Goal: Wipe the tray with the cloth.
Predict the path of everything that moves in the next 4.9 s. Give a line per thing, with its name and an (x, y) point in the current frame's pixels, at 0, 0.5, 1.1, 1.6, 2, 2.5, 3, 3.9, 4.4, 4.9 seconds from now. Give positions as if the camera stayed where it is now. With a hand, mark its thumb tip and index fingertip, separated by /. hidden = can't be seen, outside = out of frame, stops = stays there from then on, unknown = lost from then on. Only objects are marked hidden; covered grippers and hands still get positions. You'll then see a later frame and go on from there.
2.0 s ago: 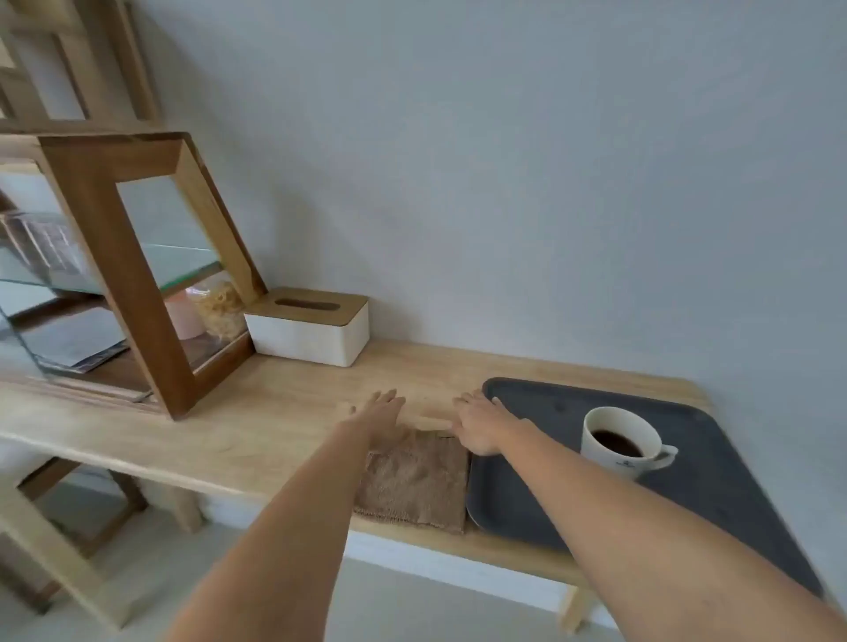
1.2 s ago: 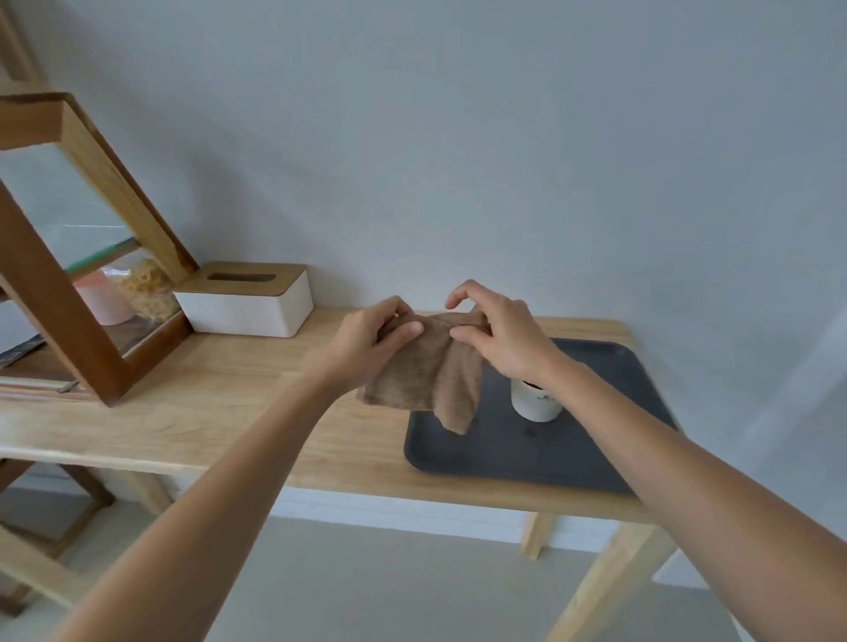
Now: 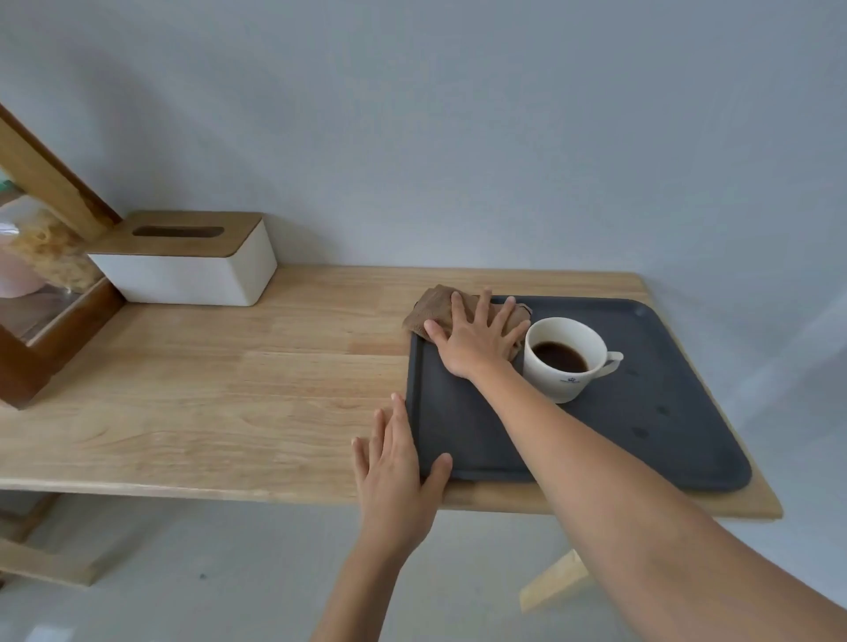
brown cloth: (461, 315) (449, 362) (450, 371) (525, 444) (638, 437) (634, 444) (634, 444) (634, 444) (560, 373) (571, 367)
white coffee cup: (562, 359) (562, 359) (562, 359) (562, 359) (562, 359) (563, 362) (501, 324) (460, 306) stops
left hand: (439, 443)/(386, 388) (469, 461)/(395, 397) (476, 470)/(396, 398) (478, 475)/(396, 398) (476, 469)/(398, 400) (560, 384)/(525, 336) (499, 345)/(473, 305) (495, 407)/(427, 369) (515, 426)/(434, 366) (510, 421)/(422, 376)
right hand: (429, 320)/(460, 293) (434, 371)/(440, 337) (437, 380)/(433, 347) (543, 458)/(513, 424) (649, 451)/(623, 416) (592, 389)/(603, 334) (523, 347)/(530, 305) (632, 402)/(613, 367) (514, 357)/(527, 324) (539, 362)/(546, 327)

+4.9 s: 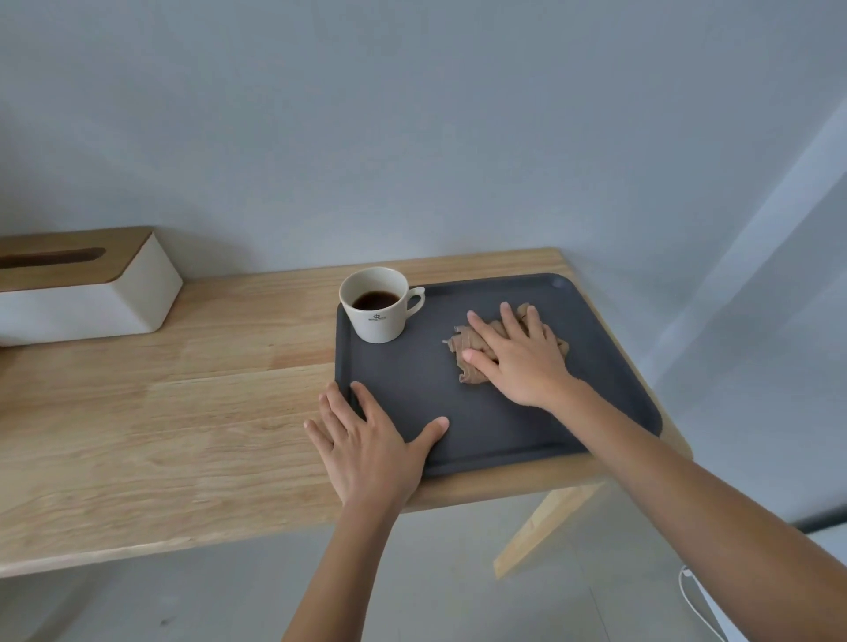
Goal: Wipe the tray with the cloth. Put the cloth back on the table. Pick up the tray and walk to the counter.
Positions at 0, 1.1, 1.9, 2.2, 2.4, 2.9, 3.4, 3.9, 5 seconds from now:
brown cloth: (503, 347) (541, 377) (555, 382) (539, 356) (452, 359) (239, 434) (223, 441) (245, 437) (245, 437)
white coffee cup: (376, 304) (376, 304) (376, 304) (376, 304) (376, 304) (376, 304) (376, 304) (379, 305) (482, 337)
left hand: (443, 414)/(351, 381) (445, 415)/(354, 380) (530, 376)/(481, 299) (518, 374)/(519, 346) (429, 362)/(438, 343) (171, 385)/(134, 344) (209, 480)/(197, 394) (354, 326)/(340, 288) (472, 358)/(454, 318)
right hand: (468, 349)/(473, 312) (506, 379)/(514, 336) (572, 334)/(574, 325) (572, 292)/(550, 254) (501, 294)/(473, 256) (272, 361)/(286, 310) (258, 470)/(263, 390) (392, 326)/(409, 275) (509, 365)/(512, 308)

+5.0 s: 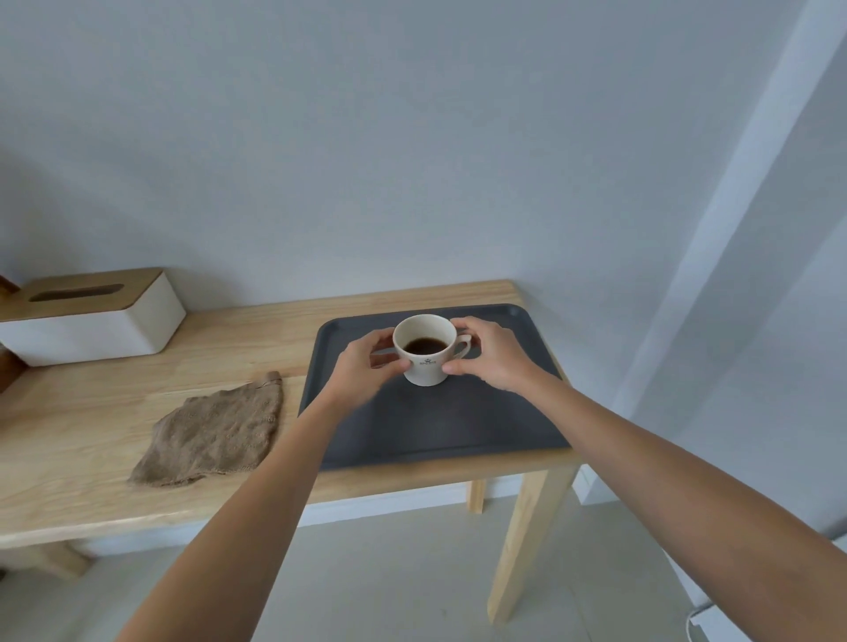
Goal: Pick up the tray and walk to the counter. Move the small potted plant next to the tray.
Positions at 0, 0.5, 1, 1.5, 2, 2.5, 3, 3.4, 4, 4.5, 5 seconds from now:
white coffee cup: (425, 349) (425, 350) (488, 361) (806, 451) outside outside outside outside stops
dark gray tray: (434, 387) (432, 388) (479, 408) (775, 513) outside outside outside outside outside stops
left hand: (410, 364)/(400, 333) (322, 374)/(321, 363) (371, 353)/(375, 364) (617, 373)/(619, 384) outside outside outside outside outside unknown
right hand: (444, 372)/(450, 325) (551, 367)/(549, 364) (635, 405)/(626, 406) outside unknown

